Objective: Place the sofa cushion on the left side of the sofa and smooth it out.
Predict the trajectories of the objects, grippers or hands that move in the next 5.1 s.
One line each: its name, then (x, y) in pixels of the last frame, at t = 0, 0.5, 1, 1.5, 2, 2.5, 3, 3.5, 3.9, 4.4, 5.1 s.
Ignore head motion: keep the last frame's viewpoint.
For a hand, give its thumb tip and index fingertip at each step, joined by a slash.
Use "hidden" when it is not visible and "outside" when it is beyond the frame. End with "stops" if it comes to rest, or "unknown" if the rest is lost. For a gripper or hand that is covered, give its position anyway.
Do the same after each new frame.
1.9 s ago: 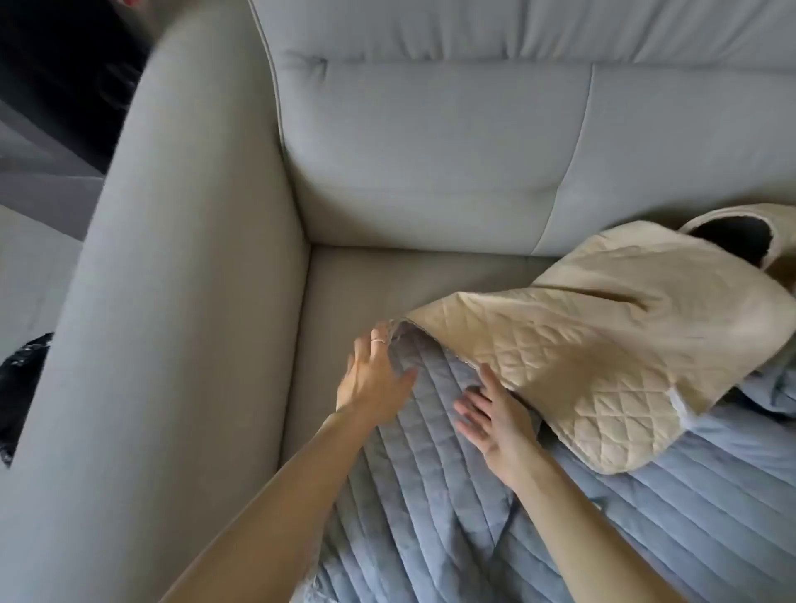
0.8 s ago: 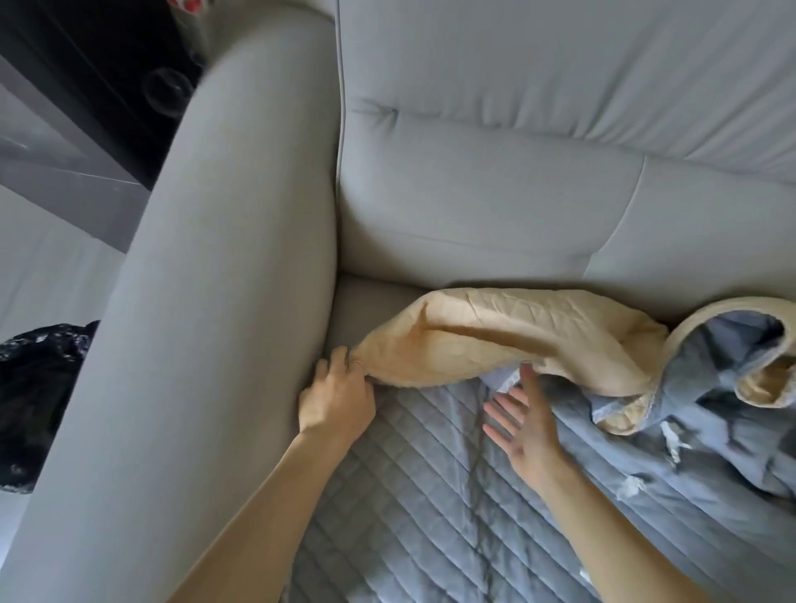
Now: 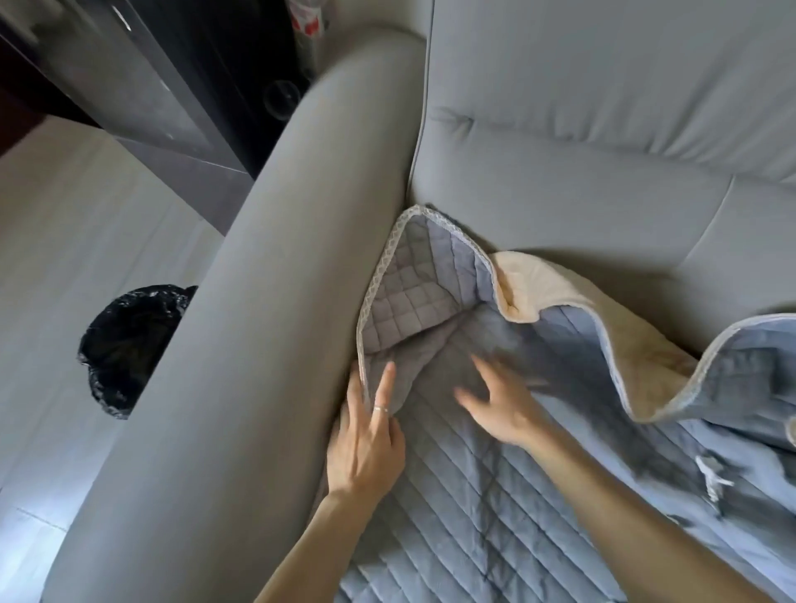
gray quilted sofa cover with beige underside: (572, 435) (601, 477) (532, 478) (474, 494) (504, 512) (616, 514) (574, 422) (571, 434) (557, 427) (576, 430) (555, 409)
left hand: (389, 427)/(382, 363) (346, 533)/(322, 491) outside outside outside (361, 459)/(328, 418) (374, 302)/(386, 244) (418, 306)/(424, 255) (429, 350)/(426, 321) (420, 326)/(403, 293) (420, 310)/(420, 269)
right hand: (456, 386)/(472, 351) (436, 535)/(458, 474) (391, 601)/(416, 550) outside/(355, 559) outside/(353, 556) (477, 482)/(490, 434) (609, 348)/(604, 331) (572, 365)/(600, 329) (481, 351)/(505, 321) (571, 390)/(567, 358) (484, 320)/(491, 320)

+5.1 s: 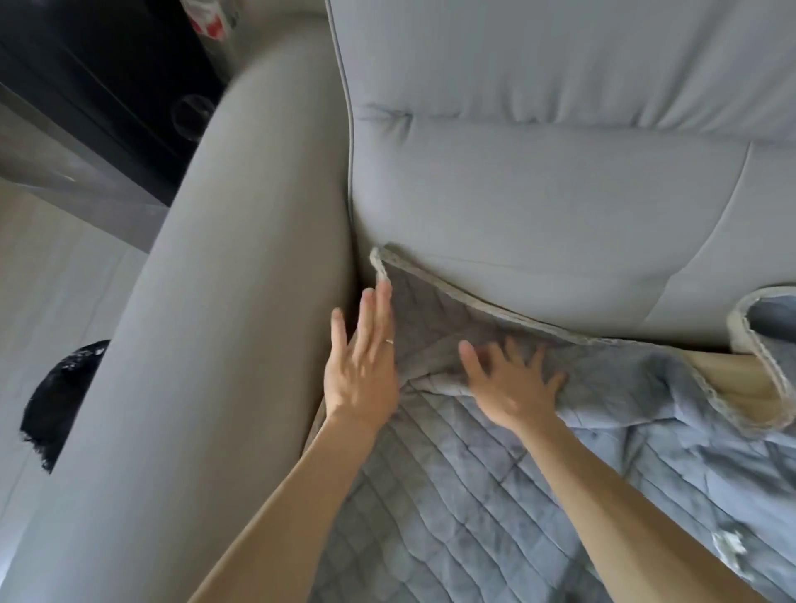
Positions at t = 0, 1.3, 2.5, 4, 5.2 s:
gray quilted sofa cover with beige underside: (560, 460) (547, 439) (535, 444) (589, 465) (560, 448)
left hand: (383, 351)/(378, 301) (401, 331)/(396, 297) (399, 350)/(382, 298) (519, 367)/(509, 325) (453, 356)/(434, 321)
right hand: (463, 353)/(474, 346) (437, 340)/(463, 317) (409, 356)/(425, 321) (528, 365)/(538, 332) (497, 353)/(522, 323)

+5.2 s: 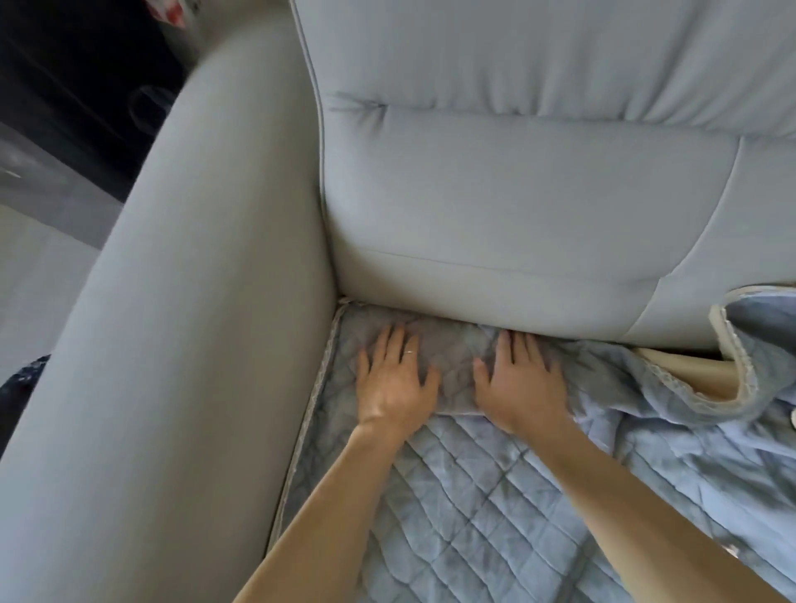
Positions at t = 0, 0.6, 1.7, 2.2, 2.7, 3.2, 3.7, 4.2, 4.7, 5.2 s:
gray quilted sofa cover with beige underside: (547, 460) (452, 514) (456, 480) (454, 440) (464, 439) (461, 430) (451, 444) (464, 452) (496, 537) outside
left hand: (433, 364)/(413, 327) (339, 505)/(296, 454) (367, 455)/(331, 412) (352, 388)/(325, 356) (344, 373)/(314, 338) (360, 356)/(325, 317) (348, 370)/(327, 328) (341, 392)/(322, 359) outside/(280, 575) outside
right hand: (479, 360)/(506, 328) (334, 450)/(306, 403) (343, 379)/(331, 349) (349, 369)/(324, 327) (357, 367)/(329, 320) (358, 355)/(334, 309) (343, 325)/(332, 306) (388, 364)/(360, 327) (366, 559)/(363, 488) outside

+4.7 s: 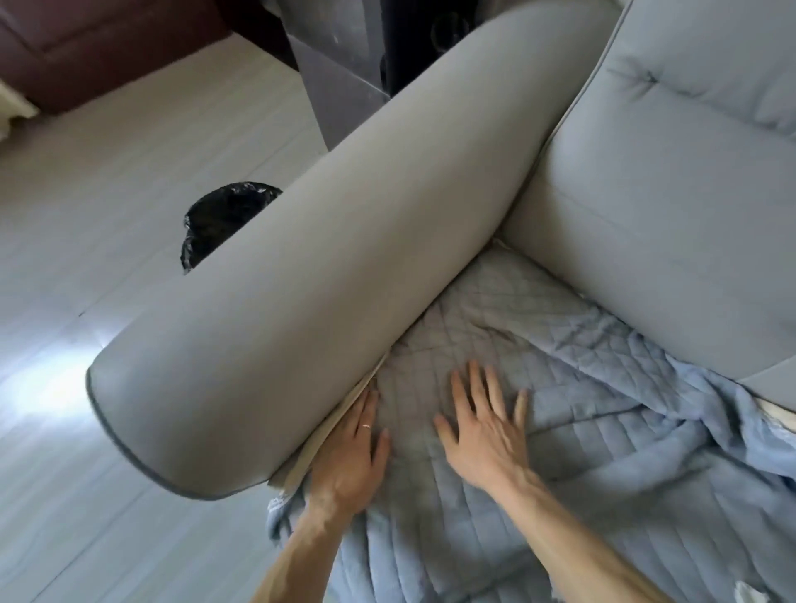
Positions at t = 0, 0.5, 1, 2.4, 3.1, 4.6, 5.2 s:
gray quilted sofa cover with beige underside: (553, 454) (479, 472) (464, 472) (472, 478) (461, 485) (439, 545) (413, 546)
left hand: (386, 427)/(373, 389) (309, 495)/(300, 445) (299, 491)/(300, 457) (333, 476)/(315, 436) (335, 468)/(312, 428) (268, 538)/(261, 506) (265, 523)/(288, 502)
right hand: (440, 413)/(455, 371) (334, 457)/(327, 416) (317, 431)/(324, 405) (339, 416)/(359, 380) (340, 406)/(361, 369) (280, 551)/(263, 507) (271, 536)/(260, 501)

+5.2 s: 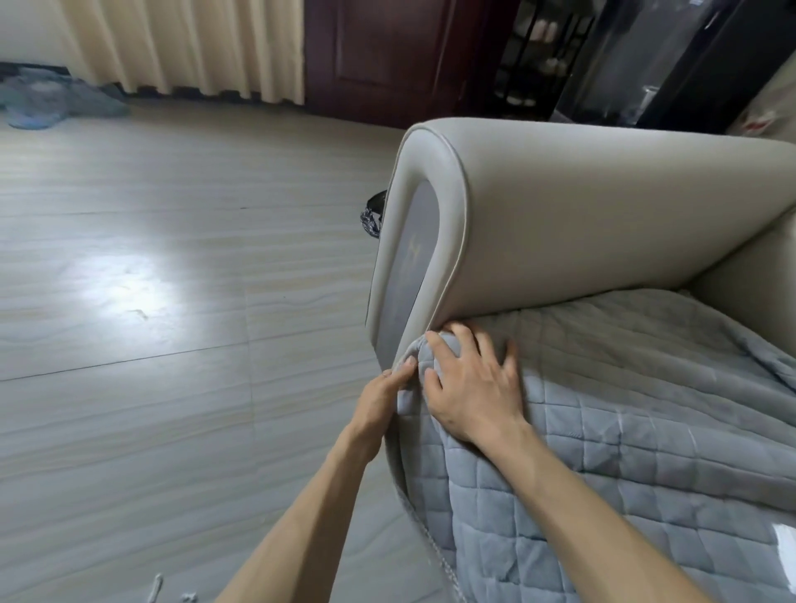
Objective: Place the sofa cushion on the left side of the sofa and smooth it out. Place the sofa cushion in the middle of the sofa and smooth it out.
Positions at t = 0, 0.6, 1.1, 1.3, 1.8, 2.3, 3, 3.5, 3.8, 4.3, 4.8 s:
gray quilted sofa cover with beige underside: (597, 454) (593, 458) (654, 491) (754, 546) outside outside outside outside outside outside outside
left hand: (417, 360)/(430, 369) (407, 354)/(398, 366) (448, 345)/(415, 329) (461, 347)/(431, 325) outside outside outside outside/(784, 368) outside outside outside
right hand: (428, 367)/(430, 333) (395, 391)/(416, 335) (463, 424)/(492, 357) (569, 406)/(568, 376) outside outside outside outside outside outside outside

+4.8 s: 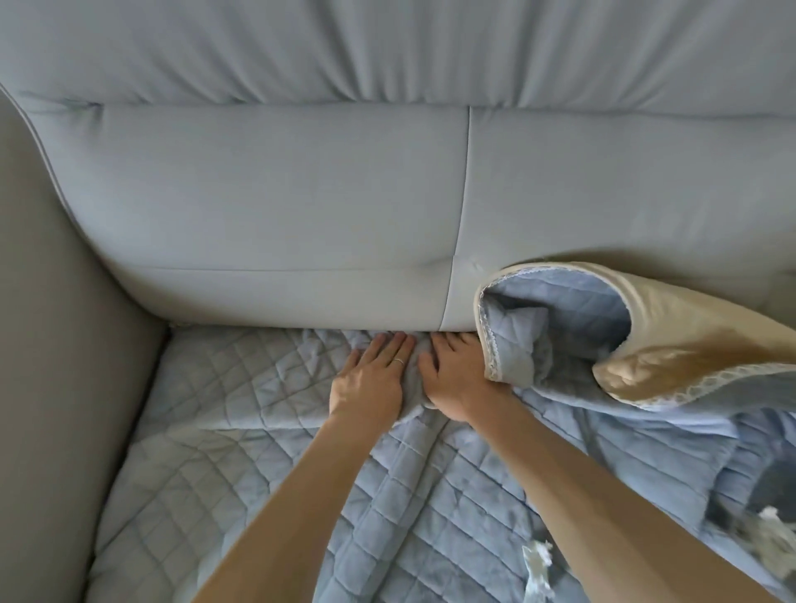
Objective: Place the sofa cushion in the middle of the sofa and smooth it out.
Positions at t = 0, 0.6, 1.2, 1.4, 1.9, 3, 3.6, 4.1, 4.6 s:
gray quilted sofa cover with beige underside: (460, 460) (548, 505) (692, 544) (671, 521) outside outside outside outside outside
left hand: (400, 367)/(407, 325) (550, 410)/(505, 381) outside outside outside outside outside outside outside
right hand: (424, 347)/(433, 325) (667, 462)/(715, 394) outside outside outside outside outside outside outside

